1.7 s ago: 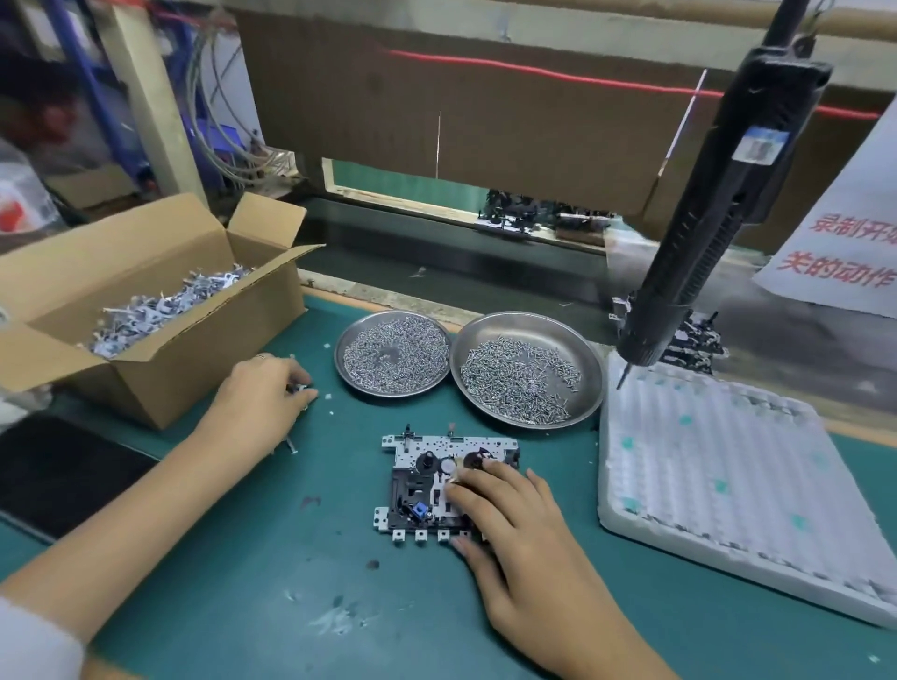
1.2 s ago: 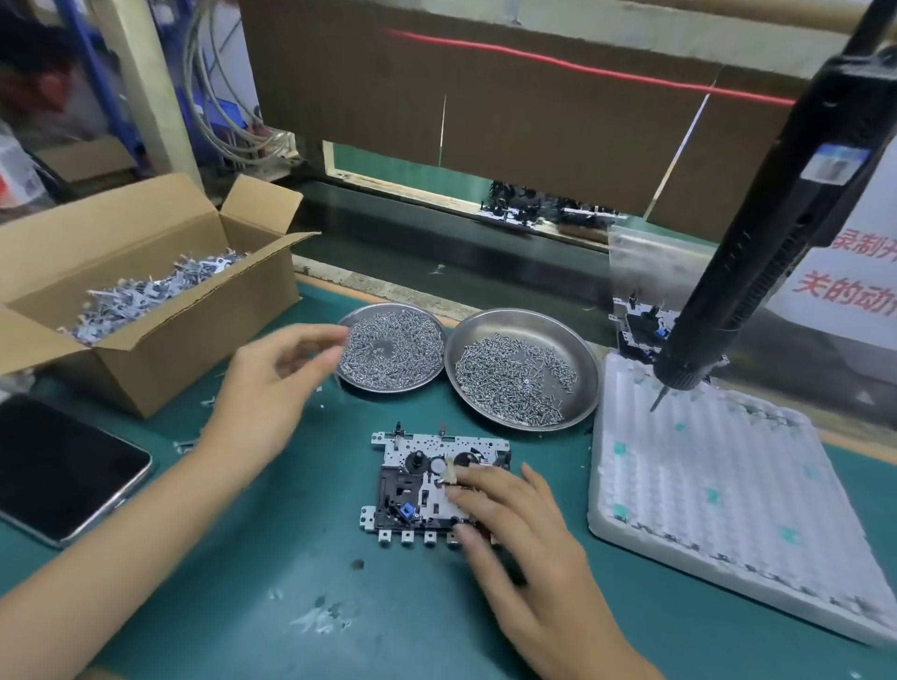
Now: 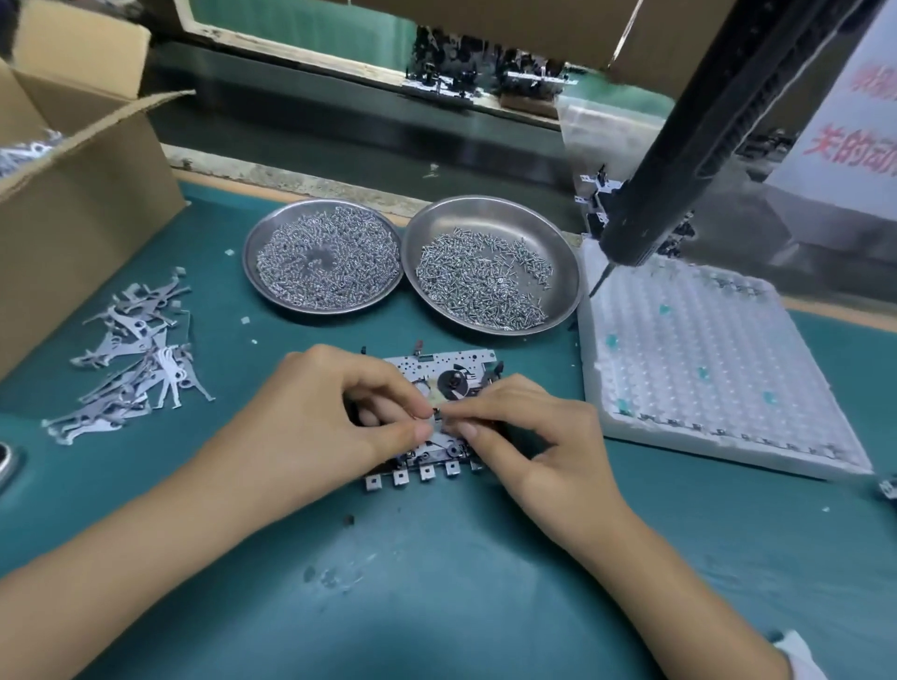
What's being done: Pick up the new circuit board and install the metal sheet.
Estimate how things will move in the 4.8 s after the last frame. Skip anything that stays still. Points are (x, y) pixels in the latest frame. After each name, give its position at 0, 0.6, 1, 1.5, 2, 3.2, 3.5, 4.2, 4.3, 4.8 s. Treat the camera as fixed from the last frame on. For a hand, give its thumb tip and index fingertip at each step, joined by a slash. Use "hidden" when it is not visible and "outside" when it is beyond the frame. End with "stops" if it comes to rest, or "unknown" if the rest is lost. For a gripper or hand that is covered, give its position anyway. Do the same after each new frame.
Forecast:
small flat metal lever: (436, 428) (433, 450) (440, 445) (437, 443) (441, 434) (433, 438) stops
left hand: (438, 429)/(445, 404) (432, 445)/(443, 420) (426, 444)/(450, 414) (422, 445)/(453, 406) (443, 446)/(455, 405) (339, 262)/(341, 247) (354, 263)/(359, 256) (467, 323)/(470, 288) (469, 321)/(472, 286) (442, 323)/(494, 285)
right hand: (457, 421)/(439, 405) (447, 450)/(447, 442) (463, 430)/(465, 437) (463, 427)/(464, 436) (477, 409)/(469, 416) (481, 390)/(473, 404) (482, 364)/(473, 376) (474, 331)/(450, 334) (475, 326)/(451, 330) (477, 324)/(466, 347)

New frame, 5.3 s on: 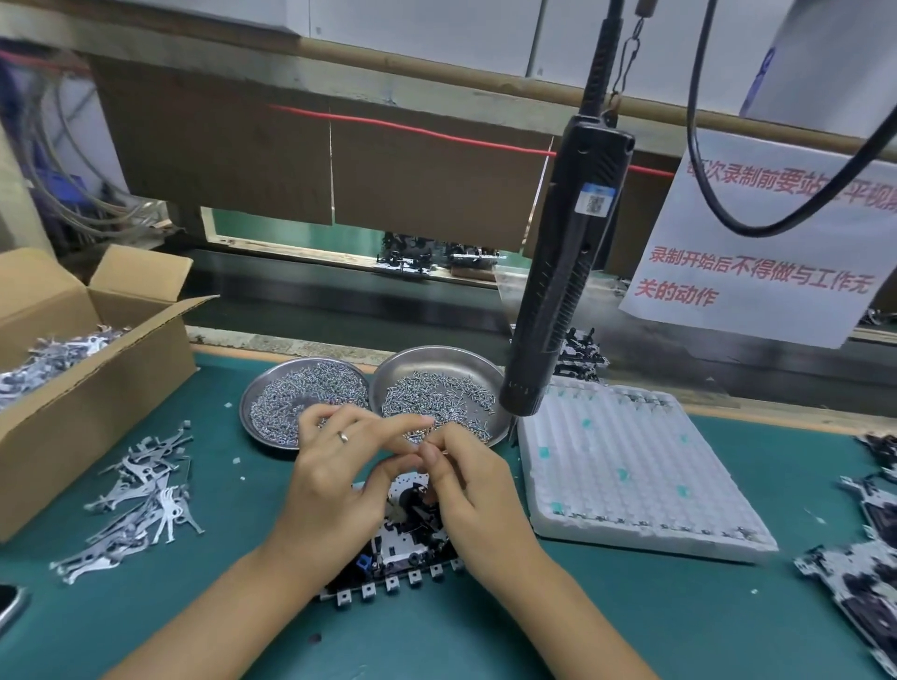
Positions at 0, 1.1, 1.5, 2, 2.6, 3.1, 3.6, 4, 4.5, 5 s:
left hand: (417, 447)/(430, 409) (425, 450)/(432, 430) (351, 380)/(354, 420) (390, 420)/(391, 397) (432, 457)/(431, 423) (447, 476)/(445, 440) (439, 469)/(455, 444) (413, 436)/(410, 414) (416, 440)/(413, 417) (419, 446)/(418, 423)
right hand: (421, 439)/(424, 472) (425, 430)/(409, 449) (451, 423)/(457, 405) (462, 409)/(456, 408) (447, 453)/(443, 447) (456, 457)/(442, 467) (456, 448)/(453, 461) (662, 396)/(642, 386) (650, 387)/(612, 368) (656, 391)/(638, 390)

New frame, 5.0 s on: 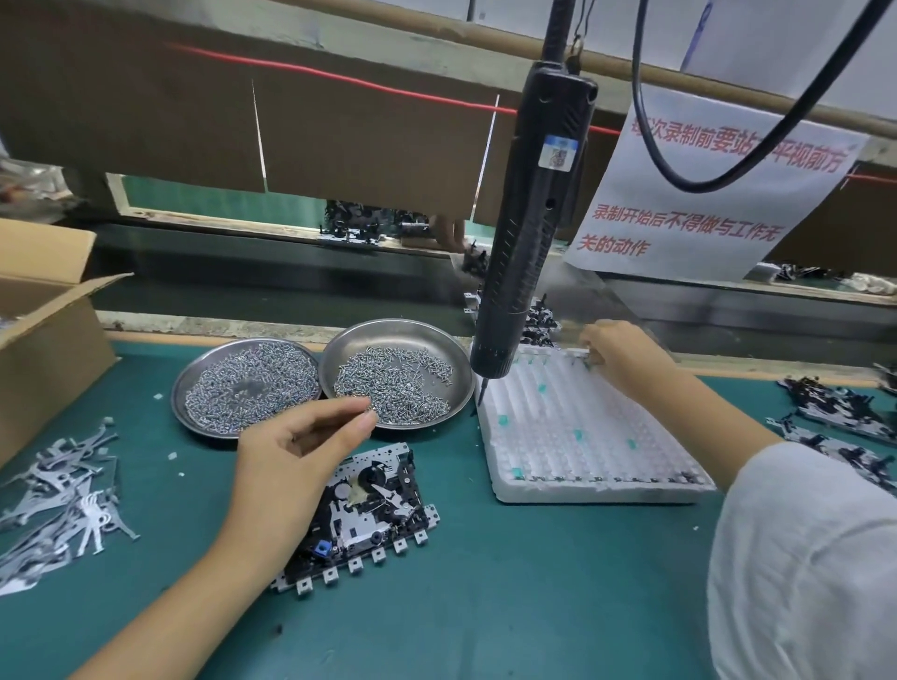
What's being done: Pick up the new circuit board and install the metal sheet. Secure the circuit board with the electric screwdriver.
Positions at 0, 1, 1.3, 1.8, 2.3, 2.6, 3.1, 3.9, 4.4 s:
black electric screwdriver: (530, 222) (530, 222) (530, 222) (530, 222) (530, 222) (530, 222) (530, 222) (524, 228) (440, 320)
left hand: (375, 424)/(372, 401) (396, 445)/(399, 424) (396, 446)/(402, 424) (410, 451)/(411, 421) (357, 486)/(364, 445) (306, 454)/(327, 447) (365, 557)/(368, 495) (371, 555)/(375, 525) (363, 548)/(372, 518)
right hand: (607, 352)/(591, 352) (403, 444)/(398, 419) (407, 441)/(402, 420) (407, 450)/(398, 429) (377, 521)/(364, 504) (362, 545)/(352, 531) (366, 547)/(349, 525) (470, 258)/(560, 198) (371, 367)/(400, 349)

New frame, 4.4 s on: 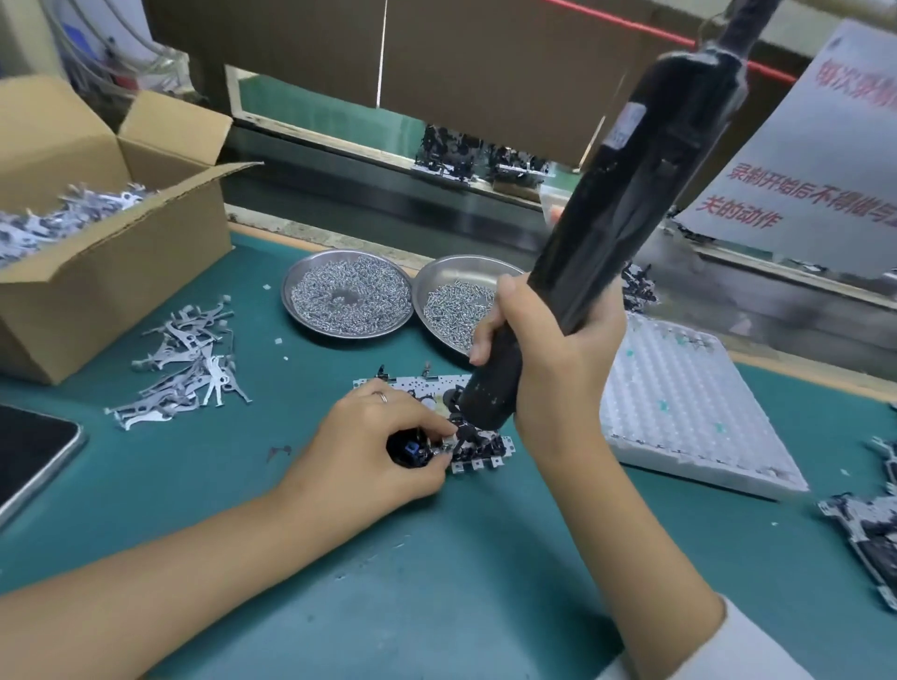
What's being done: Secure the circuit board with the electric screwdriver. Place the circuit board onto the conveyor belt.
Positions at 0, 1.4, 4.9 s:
black electric screwdriver: (600, 238) (596, 245) (698, 165)
left hand: (443, 459)/(457, 434) (440, 464)/(448, 443) (592, 368)/(597, 391)
right hand: (500, 283)/(537, 268) (483, 288)/(526, 269) (526, 397)/(561, 328)

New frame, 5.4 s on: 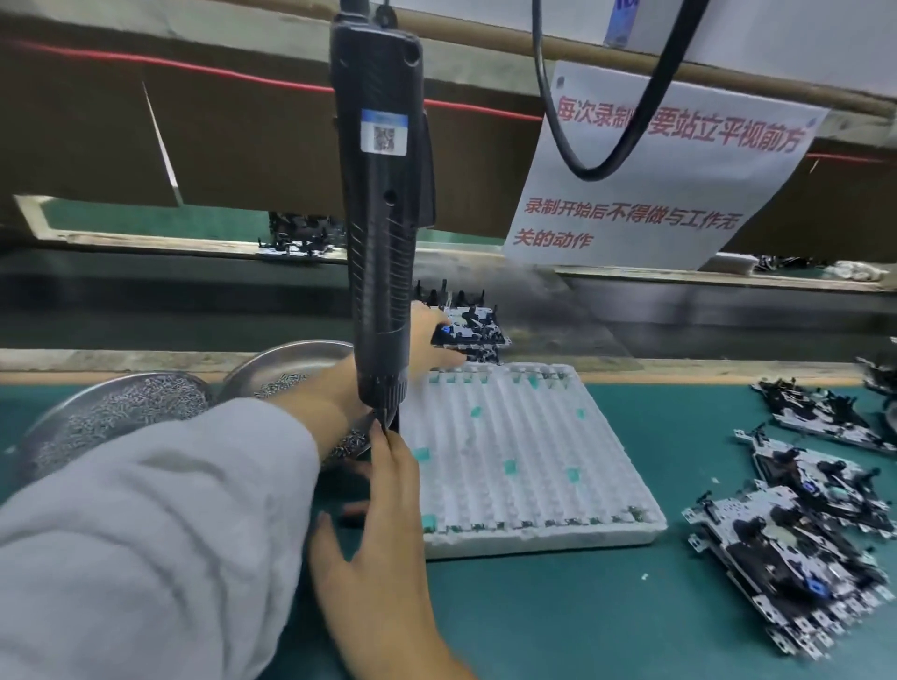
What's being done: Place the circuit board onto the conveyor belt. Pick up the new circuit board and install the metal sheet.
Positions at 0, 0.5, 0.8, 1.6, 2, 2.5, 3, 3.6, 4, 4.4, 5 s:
black and silver circuit board mechanism: (435, 298) (413, 275) (271, 346) (192, 597) (192, 594) (196, 591) (188, 595) (198, 589) (198, 589) (187, 595) (186, 595)
small flat metal lever: hidden hidden hidden hidden hidden hidden outside (215, 524) (222, 557) (224, 585) (220, 587)
right hand: (313, 508)/(364, 405) (326, 495)/(386, 405) (372, 457)/(404, 405) (224, 643)/(198, 562) (224, 641)/(195, 558) (221, 645)/(193, 562) (226, 590)/(202, 557) (216, 542)/(183, 533) (235, 565)/(204, 547) (232, 578)/(209, 558) (231, 617)/(200, 573)

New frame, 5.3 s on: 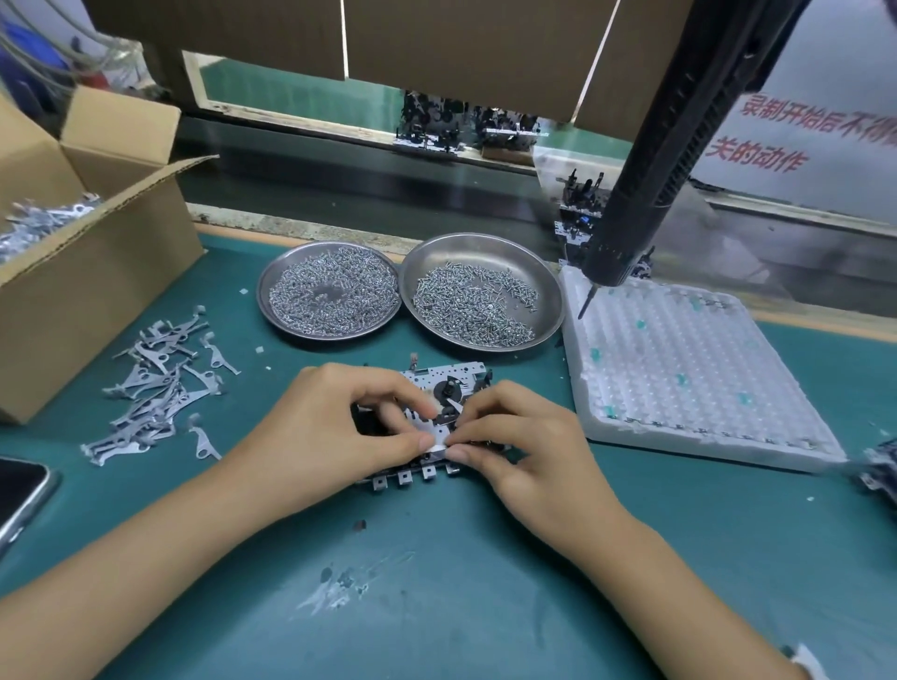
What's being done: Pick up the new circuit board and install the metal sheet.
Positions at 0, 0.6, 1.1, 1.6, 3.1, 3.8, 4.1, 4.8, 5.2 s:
left hand: (435, 442)/(437, 420) (438, 446)/(442, 413) (364, 309)/(370, 297) (355, 293)/(354, 293) (430, 332)/(430, 315) (454, 341)/(454, 327) (462, 362)/(467, 342) (474, 372)/(477, 340) (472, 387)/(489, 342)
right hand: (450, 443)/(448, 439) (471, 397)/(464, 408) (474, 395)/(467, 405) (471, 391)/(466, 405) (482, 320)/(476, 317) (471, 332)/(464, 331) (467, 346)/(461, 338) (477, 355)/(464, 336) (466, 379)/(465, 345)

